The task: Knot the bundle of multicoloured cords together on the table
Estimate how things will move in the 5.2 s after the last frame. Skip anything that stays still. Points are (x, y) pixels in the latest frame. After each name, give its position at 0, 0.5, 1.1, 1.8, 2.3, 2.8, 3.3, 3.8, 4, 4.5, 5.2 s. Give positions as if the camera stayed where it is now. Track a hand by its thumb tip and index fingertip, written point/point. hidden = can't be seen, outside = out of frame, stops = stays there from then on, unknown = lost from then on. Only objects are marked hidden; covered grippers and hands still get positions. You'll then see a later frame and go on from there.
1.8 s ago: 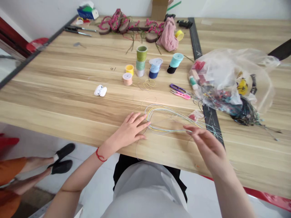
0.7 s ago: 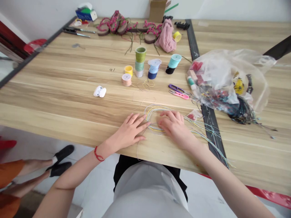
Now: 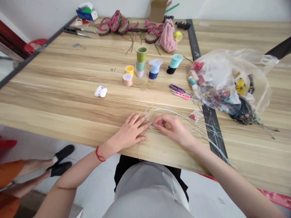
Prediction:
right hand: (154, 124)/(154, 125) (155, 125)/(156, 129) (153, 126)/(158, 128) (153, 125)/(155, 127) (154, 127)/(161, 129) (153, 126)/(155, 127) (152, 125)/(152, 128) (152, 124)/(153, 127) (154, 124)/(154, 127) (154, 125)/(154, 128) (159, 125)/(159, 126)

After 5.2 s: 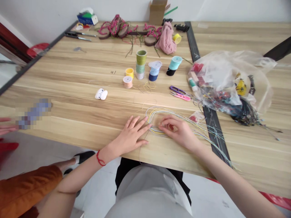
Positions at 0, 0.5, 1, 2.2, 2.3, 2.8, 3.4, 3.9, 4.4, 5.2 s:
right hand: (160, 127)/(160, 128) (199, 113)/(203, 115) (163, 137)/(159, 126) (160, 125)/(161, 127) (161, 124)/(161, 126) (167, 130)/(166, 133) (198, 128)/(201, 132) (167, 127)/(165, 128) (158, 125)/(157, 127) (155, 126)/(155, 128)

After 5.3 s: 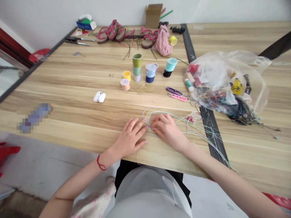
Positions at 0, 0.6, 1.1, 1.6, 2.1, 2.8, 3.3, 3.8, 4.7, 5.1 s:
left hand: (146, 140)/(148, 127) (148, 141)/(149, 127) (149, 143)/(148, 126) (148, 143)/(149, 127) (146, 140)/(148, 127) (145, 139)/(148, 127) (145, 139)/(148, 127) (146, 141)/(150, 126) (139, 148)/(143, 141) (135, 141)/(137, 143)
right hand: (153, 127)/(153, 129) (151, 126)/(151, 128) (151, 127)/(151, 128) (153, 126)/(152, 128) (156, 126)/(154, 128) (185, 130)/(185, 132) (234, 144)/(233, 142) (194, 145)/(196, 149) (151, 148)/(150, 149) (151, 143)/(150, 141)

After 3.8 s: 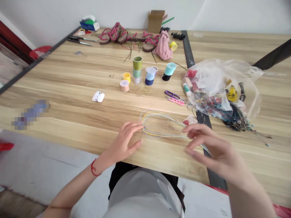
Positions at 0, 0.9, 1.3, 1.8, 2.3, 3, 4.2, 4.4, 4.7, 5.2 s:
left hand: (142, 142)/(146, 128) (135, 150)/(138, 143) (131, 143)/(133, 145) (132, 137)/(133, 139) (139, 138)/(139, 139) (133, 142)/(137, 129) (141, 141)/(147, 128) stops
right hand: (188, 149)/(190, 152) (146, 150)/(145, 151) (147, 145)/(146, 143) (149, 143)/(146, 143) (145, 140)/(142, 141) (194, 149)/(194, 153) (185, 119)/(188, 119) (191, 124)/(189, 122) (163, 129)/(161, 130) (154, 127)/(156, 130)

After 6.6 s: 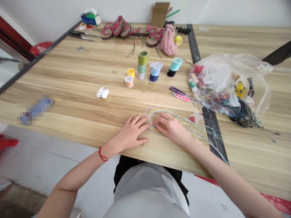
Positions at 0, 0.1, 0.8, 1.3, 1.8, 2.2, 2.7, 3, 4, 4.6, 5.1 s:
left hand: (149, 141)/(152, 124) (149, 141)/(152, 124) (149, 140)/(151, 124) (149, 140)/(151, 125) (149, 139)/(151, 124) (150, 154)/(156, 153) (132, 142)/(136, 141) (135, 138)/(139, 139) (141, 133)/(143, 135) (153, 142)/(151, 125) (146, 152)/(143, 125)
right hand: (155, 124)/(155, 127) (155, 124)/(156, 127) (154, 125)/(153, 127) (161, 130)/(164, 131) (191, 146)/(182, 148) (157, 155)/(147, 152) (151, 154)/(146, 155) (160, 141)/(155, 141) (155, 137)/(150, 136) (156, 134)/(151, 134) (185, 131)/(180, 131)

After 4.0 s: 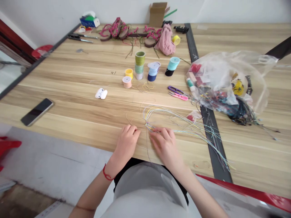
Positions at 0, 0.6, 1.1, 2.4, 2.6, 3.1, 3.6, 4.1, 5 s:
left hand: (139, 132)/(141, 135) (151, 141)/(148, 125) (144, 151)/(140, 124) (144, 134)/(149, 124) stops
right hand: (153, 136)/(148, 135) (154, 133)/(150, 134) (182, 130)/(178, 130) (205, 120)/(210, 118) (207, 119)/(209, 118) (154, 126)/(150, 126) (157, 123)/(157, 125) (166, 113)/(164, 125) (151, 125)/(149, 127)

